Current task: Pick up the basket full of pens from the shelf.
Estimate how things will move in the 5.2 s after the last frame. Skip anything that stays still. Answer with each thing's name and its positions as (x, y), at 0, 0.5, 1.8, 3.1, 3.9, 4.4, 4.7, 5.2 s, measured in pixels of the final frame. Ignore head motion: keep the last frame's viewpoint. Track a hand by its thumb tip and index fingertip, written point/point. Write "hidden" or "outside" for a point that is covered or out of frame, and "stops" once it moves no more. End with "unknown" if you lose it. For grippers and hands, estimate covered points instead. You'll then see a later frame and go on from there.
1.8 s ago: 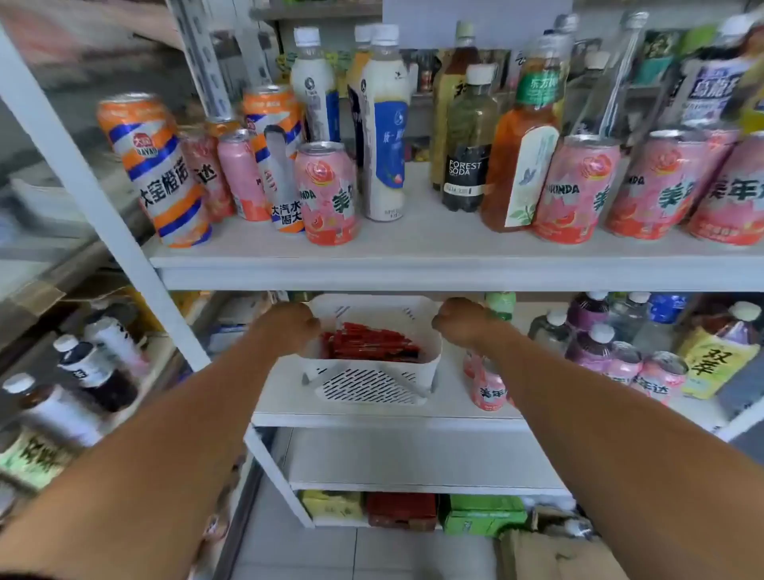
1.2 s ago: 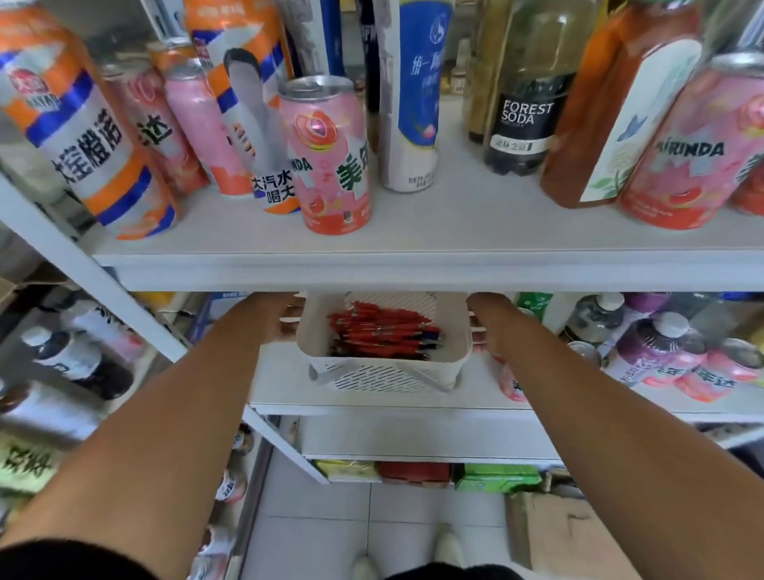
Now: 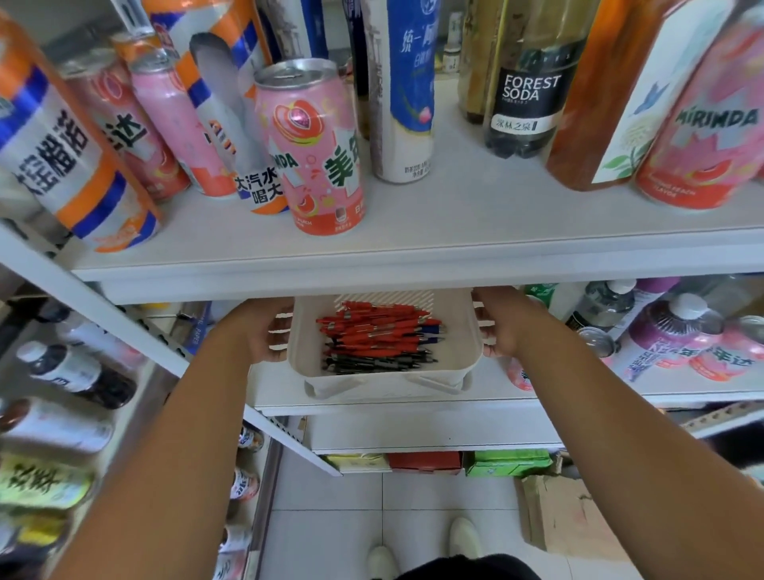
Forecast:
white plastic basket of pens: (384, 338) (407, 387) hidden hidden hidden hidden hidden hidden
left hand: (301, 305)/(303, 312) (325, 329)/(329, 338) unknown
right hand: (464, 294)/(459, 301) (519, 396)/(509, 397) unknown

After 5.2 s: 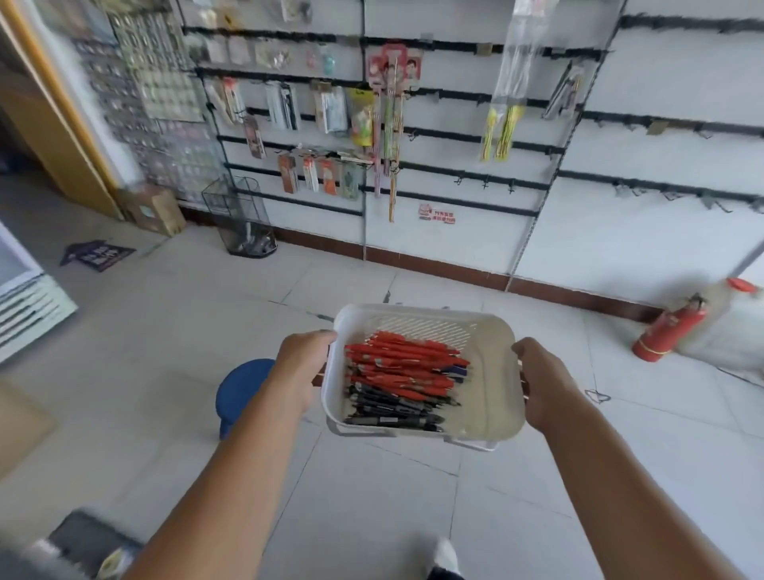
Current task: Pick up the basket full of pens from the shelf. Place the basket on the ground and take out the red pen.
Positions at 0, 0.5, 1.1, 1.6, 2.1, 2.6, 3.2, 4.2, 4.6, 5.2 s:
white plastic basket of pens: (423, 374) (316, 255) (134, 302) (15, 351) outside (58, 439) (132, 485) (158, 470) (176, 502) (188, 513)
left hand: (336, 338)/(336, 348) (245, 269)/(249, 269) (63, 361)/(66, 351) outside outside (86, 470)/(81, 478) (155, 515)/(150, 507) (177, 496)/(174, 501) unknown
right hand: (511, 354)/(505, 357) (358, 218)/(356, 220) (154, 254)/(155, 259) outside/(9, 307) outside outside (85, 483)/(89, 477) (119, 462)/(122, 459) (127, 495)/(136, 496) (148, 508)/(151, 509)

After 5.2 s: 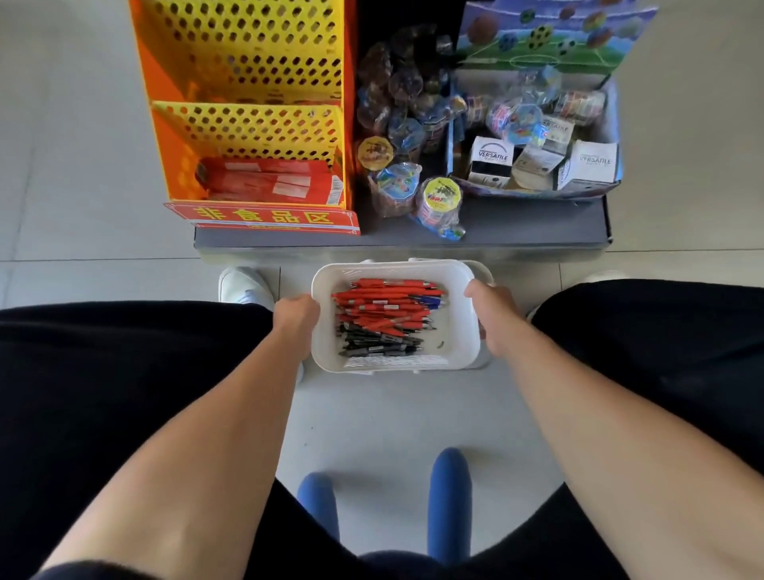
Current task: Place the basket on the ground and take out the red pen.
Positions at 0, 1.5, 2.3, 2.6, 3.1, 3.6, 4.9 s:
white plastic basket of pens: (396, 316) (401, 287) stops
bunch of red pens: hidden (388, 302) (396, 296) (398, 294) (399, 292) (379, 323) (369, 34)
left hand: (307, 306)/(314, 306) (395, 322)/(391, 289) (398, 318)/(386, 291) (394, 308)/(399, 285) (388, 309)/(400, 295) (373, 331)/(374, 322) (361, 56)/(353, 40)
right hand: (469, 292)/(467, 295) (439, 291)/(431, 276) (443, 282)/(431, 287) (438, 288)/(431, 299) (438, 282)/(423, 287) (436, 278)/(424, 286) outside

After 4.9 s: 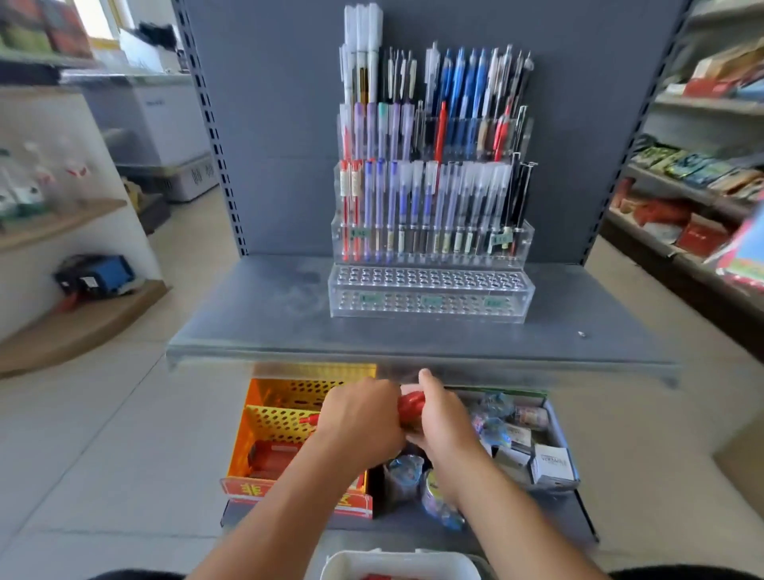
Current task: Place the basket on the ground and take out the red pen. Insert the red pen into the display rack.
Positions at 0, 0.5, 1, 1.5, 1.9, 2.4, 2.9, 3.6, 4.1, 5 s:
bunch of red pens: (400, 409) (342, 251) (312, 270) (334, 288) (335, 303) (335, 301) (328, 296) (312, 282) stops
red pen: hidden hidden hidden hidden (333, 270) (337, 257) (339, 253) (343, 217) (325, 216) (308, 242)
left hand: (396, 420)/(392, 411) (361, 248)/(343, 258) (333, 277)/(330, 266) (343, 290)/(329, 290) (347, 300)/(333, 299) (345, 299)/(331, 296) (335, 297)/(321, 300) (320, 283)/(307, 287) stops
right hand: (419, 370)/(390, 394) (411, 332)/(395, 332) (389, 304)/(372, 302) (364, 260)/(356, 256) (353, 267)/(348, 273) (363, 263)/(363, 251) (372, 268)/(367, 264) (366, 233)/(385, 155) (350, 221)/(357, 163) (341, 243)/(337, 201)

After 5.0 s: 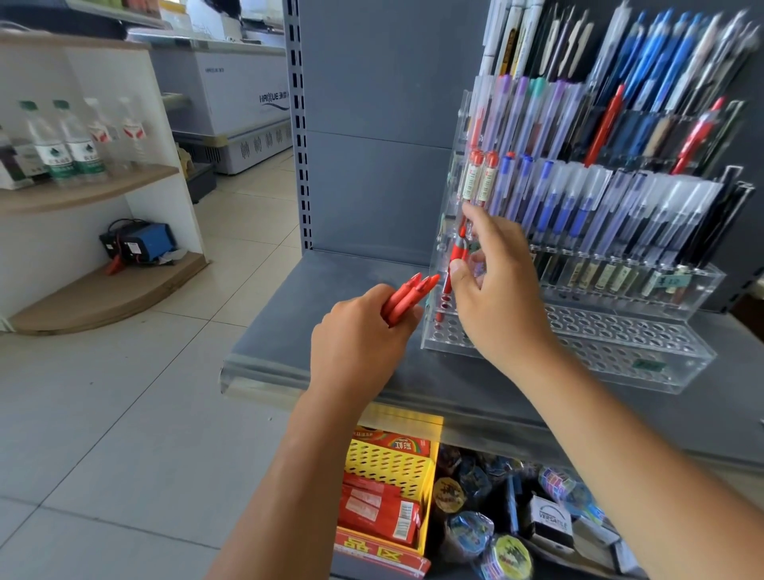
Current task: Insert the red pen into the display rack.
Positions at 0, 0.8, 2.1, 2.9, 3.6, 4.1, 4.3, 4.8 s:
bunch of red pens: (406, 299) (412, 309) (402, 297) (403, 297) (401, 313) (398, 314) (395, 318) (404, 302)
red pen: hidden (434, 301) (491, 234) (452, 263) (451, 273) (450, 280) stops
red pen: hidden hidden hidden hidden (425, 297) (424, 291) (418, 300) (482, 219)
left hand: (421, 301)/(402, 309) (436, 314)/(414, 318) (418, 300)/(396, 312) (420, 300)/(397, 314) (423, 311)/(403, 314) (420, 306)/(398, 319) (415, 311)/(401, 314) (416, 304)/(392, 320)
right hand: (458, 258)/(463, 202) (460, 289)/(453, 275) (479, 241)/(524, 151) (450, 266)/(452, 204) (416, 289)/(409, 277) (455, 267)/(445, 264) (415, 310)/(405, 289) (486, 230)/(460, 211)

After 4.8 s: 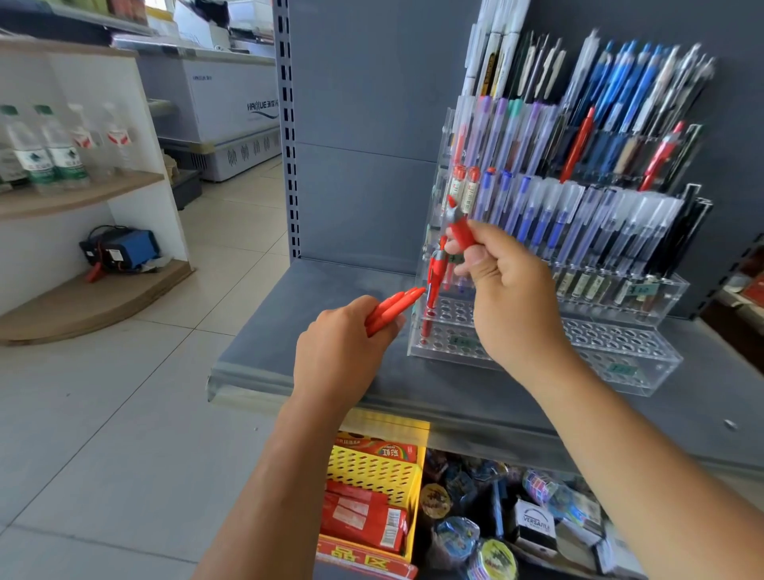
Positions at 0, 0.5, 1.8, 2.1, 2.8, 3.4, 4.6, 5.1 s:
red pen: (462, 232) (473, 244) (437, 279) stops
red pen: hidden hidden hidden hidden (411, 303) (458, 243) (472, 242) (461, 245)
left hand: (402, 311)/(378, 328) (401, 312)/(380, 326) (405, 313)/(381, 322) (404, 310)/(396, 305) (412, 314)/(394, 319) (409, 314)/(390, 320) (408, 314)/(392, 315) (410, 316)/(392, 313)
right hand: (467, 241)/(443, 223) (471, 241)/(502, 176) (434, 289)/(438, 238) (405, 316)/(392, 292) (427, 312)/(406, 288) (478, 243)/(465, 235) (464, 252)/(490, 174) (454, 259)/(456, 196)

